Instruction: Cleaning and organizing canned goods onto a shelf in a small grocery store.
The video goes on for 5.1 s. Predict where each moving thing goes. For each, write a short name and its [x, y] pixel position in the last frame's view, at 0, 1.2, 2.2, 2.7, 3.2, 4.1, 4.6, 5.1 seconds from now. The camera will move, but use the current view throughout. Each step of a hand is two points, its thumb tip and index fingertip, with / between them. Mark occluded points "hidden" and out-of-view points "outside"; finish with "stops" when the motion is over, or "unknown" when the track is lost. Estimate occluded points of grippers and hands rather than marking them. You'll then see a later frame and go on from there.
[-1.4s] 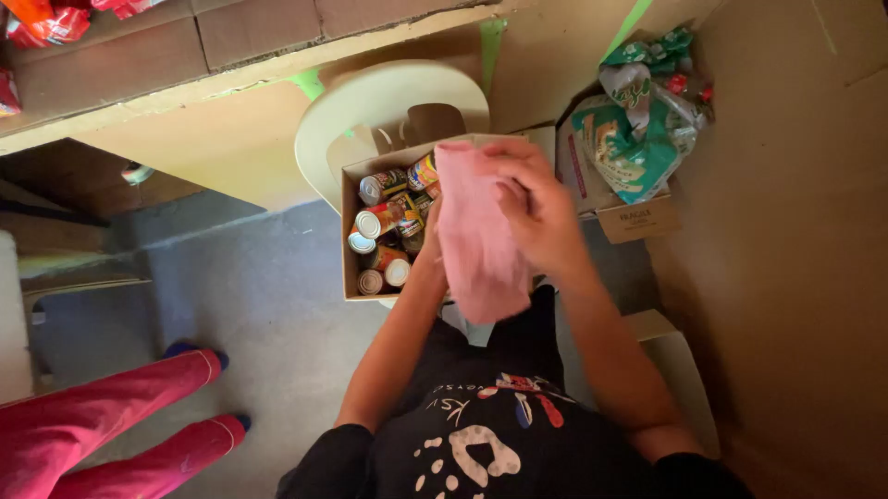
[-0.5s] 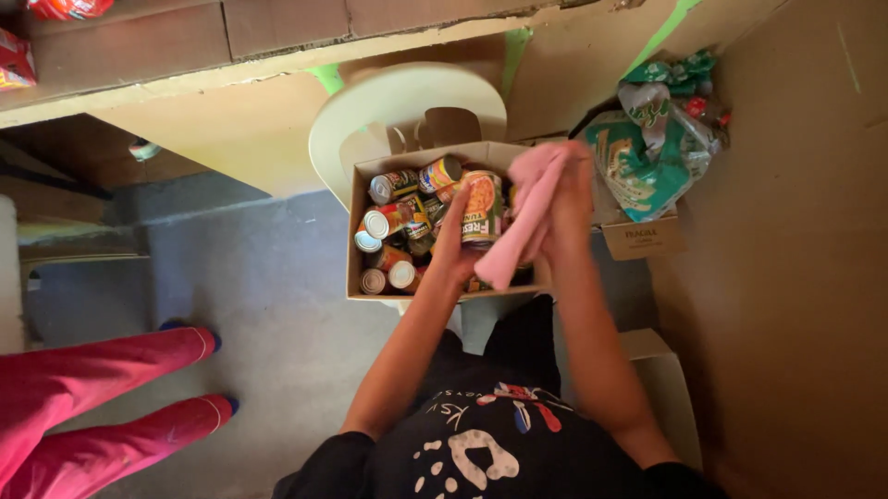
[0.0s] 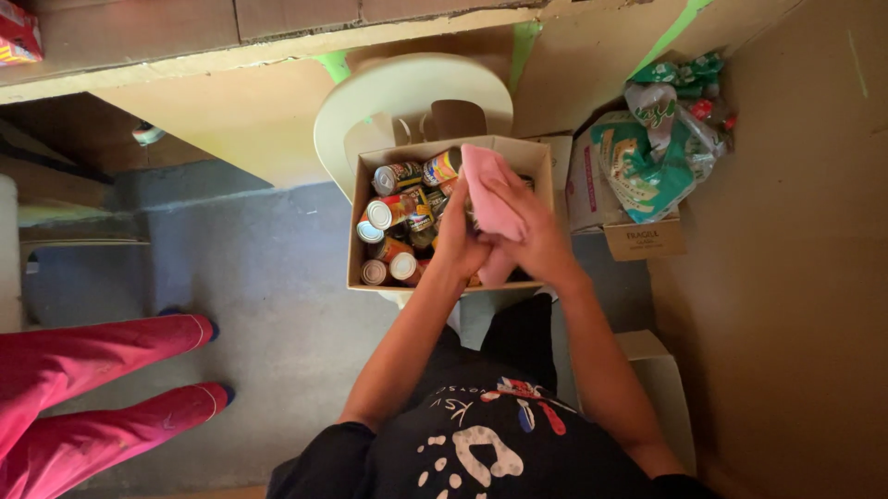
pink cloth: [491, 201] [510, 235] [544, 187] [487, 210] [494, 239] [508, 252] stops
green Fresca tuna can: [475, 215] [475, 190] [467, 205] [450, 194] [455, 192] [516, 173] [472, 28] outside
left hand: [463, 179]/[491, 174] [463, 196]/[464, 155] [444, 184]/[475, 180] [445, 173]/[471, 171] [454, 184]/[419, 170] [509, 209]/[502, 133] [498, 63]/outside outside
right hand: [485, 248]/[487, 180] [505, 238]/[517, 221] [575, 169]/[565, 146] [499, 217]/[484, 195] [506, 210]/[502, 176] [505, 195]/[521, 160] [517, 113]/[514, 74] [489, 49]/outside

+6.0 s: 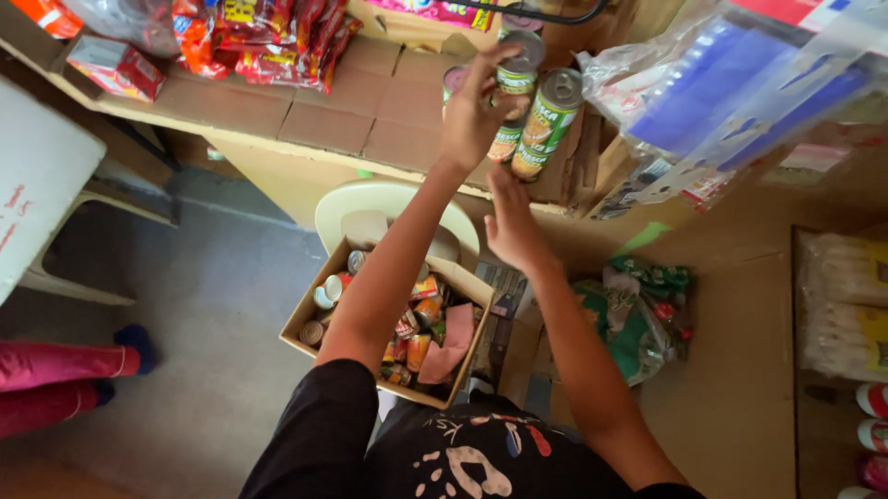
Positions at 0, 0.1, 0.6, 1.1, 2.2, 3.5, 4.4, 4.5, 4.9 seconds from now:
pink cloth: [447, 345] [447, 345] [447, 345] [447, 345] [447, 345] [448, 358] [456, 313] [459, 304] [459, 304]
green Fresca tuna can: [516, 67] [511, 58] [502, 177] [507, 183] [538, 177] hidden hidden hidden hidden
left hand: [527, 102]/[515, 50] [527, 90]/[504, 38] [513, 202]/[499, 167] [517, 207]/[504, 174] [522, 214]/[516, 166] [379, 374]/[386, 366] [435, 380]/[444, 364] [435, 374]/[443, 352] [428, 365]/[425, 333]
right hand: [489, 218]/[491, 171] [488, 222]/[488, 176] [523, 230]/[516, 186] [526, 230]/[514, 187] [525, 260]/[529, 211] [426, 388]/[431, 387] [454, 346]/[454, 311] [452, 368]/[446, 328] [453, 334]/[445, 321]

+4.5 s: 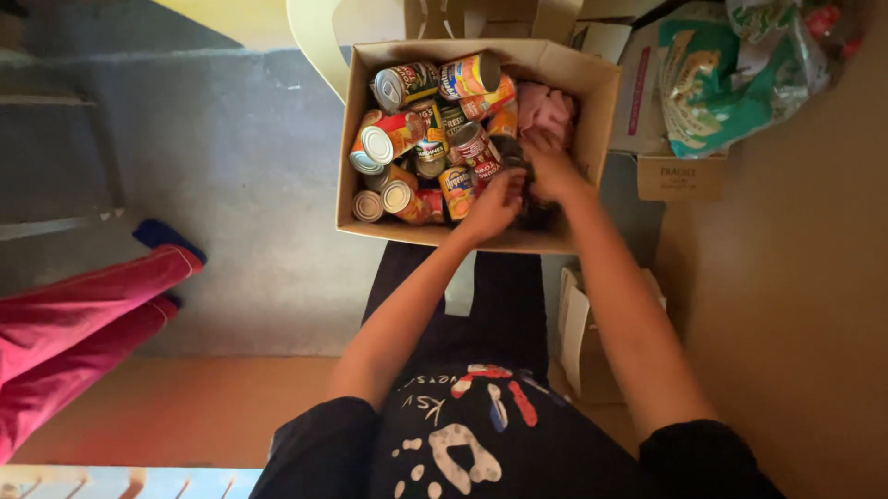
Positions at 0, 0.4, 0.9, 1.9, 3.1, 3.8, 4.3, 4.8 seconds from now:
pink cloth: [545, 111] [545, 111] [545, 111] [547, 177] [456, 157] [456, 197] [511, 155] [509, 107]
green Fresca tuna can: hidden [506, 171] [506, 171] [536, 132] hidden [450, 94] [436, 118] [464, 145]
left hand: [518, 199]/[523, 171] [509, 193]/[497, 154] [502, 190]/[504, 165] [528, 155]/[520, 115] [468, 112]/[507, 99] [445, 95]/[456, 80] [389, 106]/[439, 87] [433, 116]/[491, 110]
right hand: [535, 187]/[520, 138] [529, 144]/[516, 128] [529, 152]/[521, 127] [533, 139]/[537, 143] [453, 177]/[484, 109] [467, 215]/[476, 136] [551, 149]/[546, 131] [498, 185]/[507, 99]

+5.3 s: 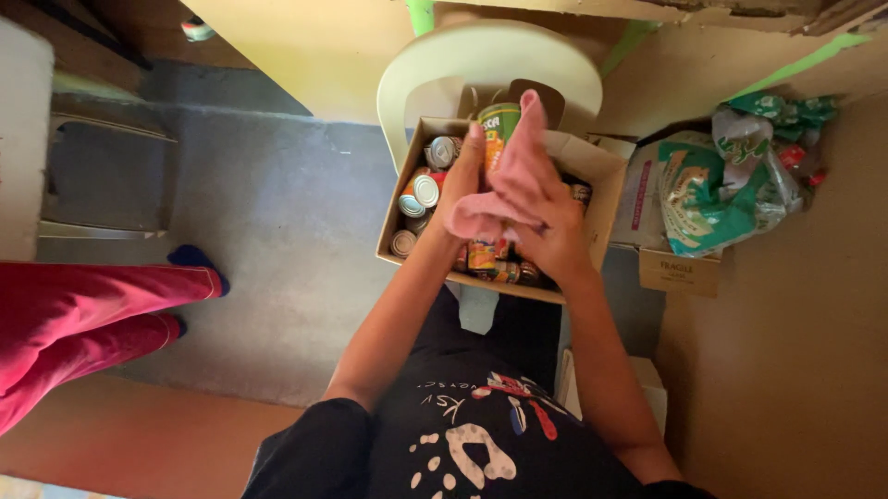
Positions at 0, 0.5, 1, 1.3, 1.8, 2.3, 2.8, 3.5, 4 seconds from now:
pink cloth: [508, 177] [529, 194] [668, 168] [518, 192] [546, 211] [507, 195] [590, 198] [530, 217] [524, 204]
green Fresca tuna can: [499, 141] [517, 144] [524, 167] [516, 169] [505, 165] [502, 185] [505, 162] [497, 150] [501, 144]
left hand: [475, 129]/[528, 133] [507, 131]/[536, 141] [506, 135]/[533, 116] [509, 133]/[537, 125] [488, 135]/[521, 125] [519, 207]/[526, 140] [483, 133]/[525, 138] [484, 125]/[518, 134] [495, 127]/[534, 134]
right hand: [505, 219]/[498, 174] [502, 217]/[525, 204] [673, 186]/[655, 149] [502, 213]/[524, 147] [538, 229]/[557, 212] [479, 230]/[528, 152] [507, 225]/[520, 199] [518, 212]/[529, 190] [503, 198]/[531, 140]

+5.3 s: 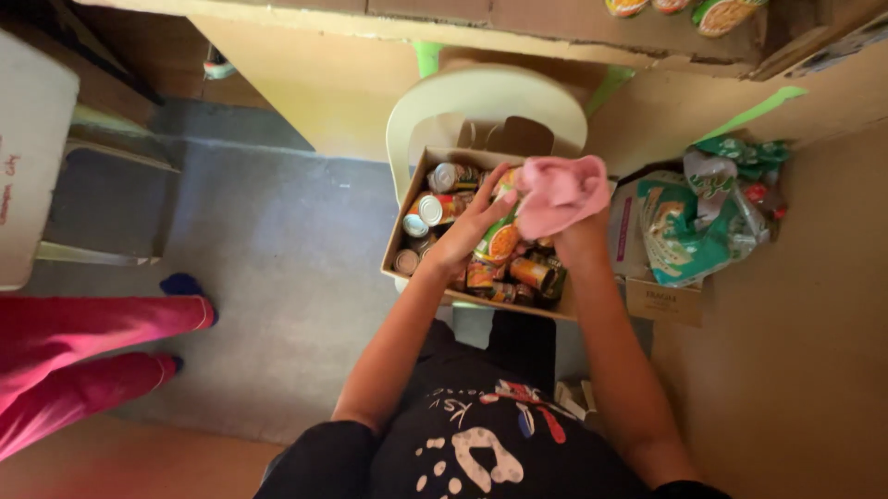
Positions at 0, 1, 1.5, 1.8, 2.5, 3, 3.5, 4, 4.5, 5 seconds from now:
pink cloth: [561, 194] [599, 176] [572, 201] [582, 188] [520, 205] [536, 217] [515, 236] stops
green Fresca tuna can: [501, 222] [518, 215] [508, 215] [511, 215] [478, 178] [501, 200] [570, 128] outside outside outside
left hand: [511, 195]/[510, 166] [508, 174]/[549, 190] [507, 176]/[536, 197] [506, 175]/[536, 204] [484, 161]/[512, 170] [477, 165]/[504, 159] [569, 114]/[571, 83] outside outside outside
right hand: [550, 178]/[550, 165] [588, 176]/[600, 153] [561, 194]/[560, 176] [568, 185]/[575, 171] [516, 216]/[521, 188] [532, 215]/[528, 194] [553, 164]/[602, 65] outside outside outside

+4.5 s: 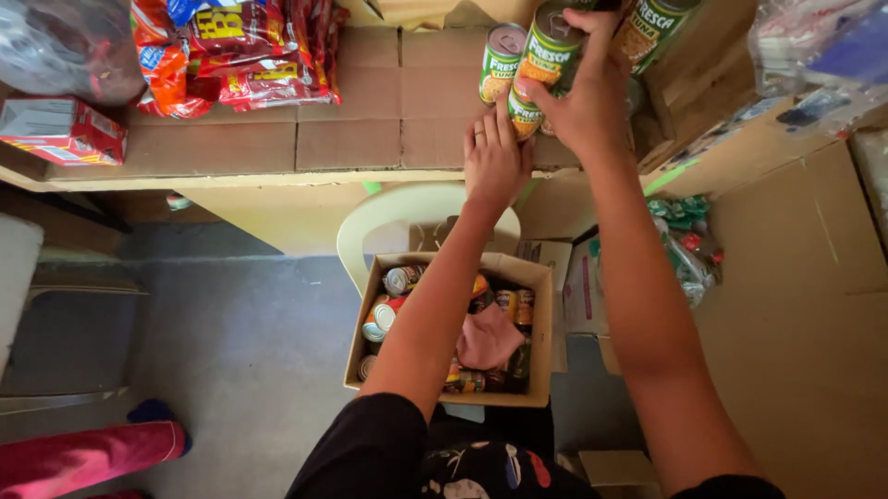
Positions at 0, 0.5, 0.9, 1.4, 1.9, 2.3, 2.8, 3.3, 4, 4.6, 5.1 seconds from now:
pink cloth: [487, 337] [487, 337] [487, 337] [499, 330] [507, 323] [509, 325] [516, 346] [513, 360] [501, 362] [523, 295] [461, 313]
green Fresca tuna can: [549, 50] [553, 49] [544, 87] hidden hidden hidden hidden hidden hidden hidden hidden
green Fresca tuna can: hidden hidden hidden [464, 290] [464, 290] [464, 290] [464, 290] [475, 299] [489, 311] [470, 307] hidden
red and yellow can with white lid: [388, 313] [388, 313] [388, 313] [388, 313] [388, 313] [388, 313] [473, 322] [491, 324] [516, 327] [516, 327] hidden
left hand: [529, 144]/[496, 91] [533, 137]/[496, 87] [498, 270]/[510, 245] [477, 367]/[468, 327] [471, 377]/[471, 321] [471, 345]/[477, 308] [469, 341]/[463, 303] [479, 308]/[461, 275] [494, 327]/[488, 307] [446, 279]/[476, 280] [486, 297]/[491, 274]
right hand: [524, 79]/[576, 12] [524, 97]/[577, 23] [543, 260]/[547, 244] [488, 354]/[489, 327] [523, 328]/[529, 319] [523, 323]/[530, 311] [525, 322]/[525, 311] [513, 337]/[506, 322] [496, 340]/[498, 319] [559, 314]/[552, 269] [478, 299]/[472, 275]

